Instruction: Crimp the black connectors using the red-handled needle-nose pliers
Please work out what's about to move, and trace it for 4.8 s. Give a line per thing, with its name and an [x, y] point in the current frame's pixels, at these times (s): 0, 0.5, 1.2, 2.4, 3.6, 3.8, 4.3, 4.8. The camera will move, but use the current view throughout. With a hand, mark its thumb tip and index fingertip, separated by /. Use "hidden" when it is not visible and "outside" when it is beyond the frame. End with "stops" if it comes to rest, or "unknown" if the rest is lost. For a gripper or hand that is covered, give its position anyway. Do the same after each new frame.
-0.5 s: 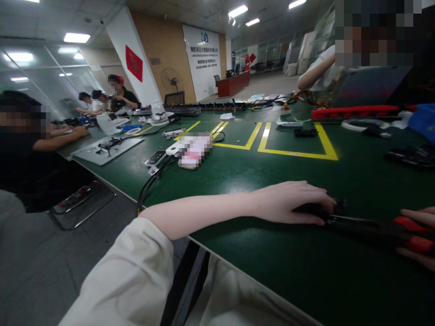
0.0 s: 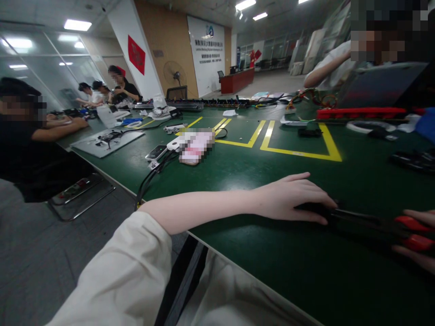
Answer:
red-handled needle-nose pliers: hidden [395, 238] [429, 232] [419, 215] [428, 216] [421, 225] [410, 230] [414, 236]
left hand: [324, 224]/[336, 216] [327, 228]/[333, 219] [329, 227]/[335, 219] [331, 232]/[344, 205] [329, 206]/[344, 210] [336, 214]/[344, 212] [344, 225]/[343, 215] [344, 229]/[343, 218]

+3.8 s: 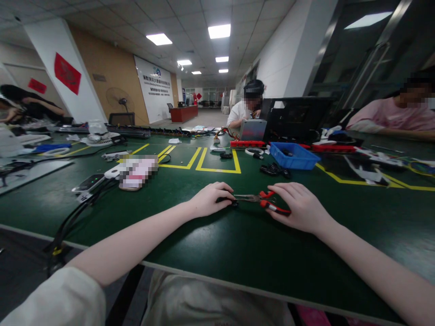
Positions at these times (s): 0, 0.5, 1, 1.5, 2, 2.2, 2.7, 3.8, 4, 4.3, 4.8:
right hand: [270, 207]/[266, 188] [267, 211]/[263, 193] [267, 213]/[266, 200] [270, 211]/[268, 195] [272, 211]/[271, 197] [272, 208]/[271, 193] [271, 208]/[269, 193] stops

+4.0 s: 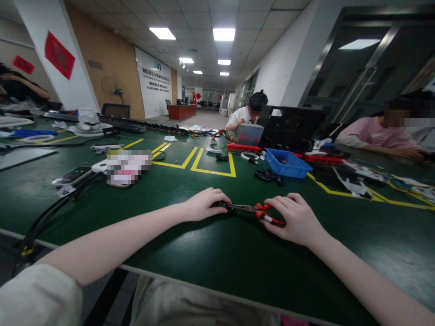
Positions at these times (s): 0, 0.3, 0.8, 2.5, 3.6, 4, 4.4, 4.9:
right hand: [264, 217]/[264, 205] [264, 219]/[265, 206] [264, 216]/[264, 202] [261, 215]/[262, 198] [260, 215]/[258, 196] [264, 213]/[264, 193] [264, 213]/[263, 194] [262, 216]/[261, 198]

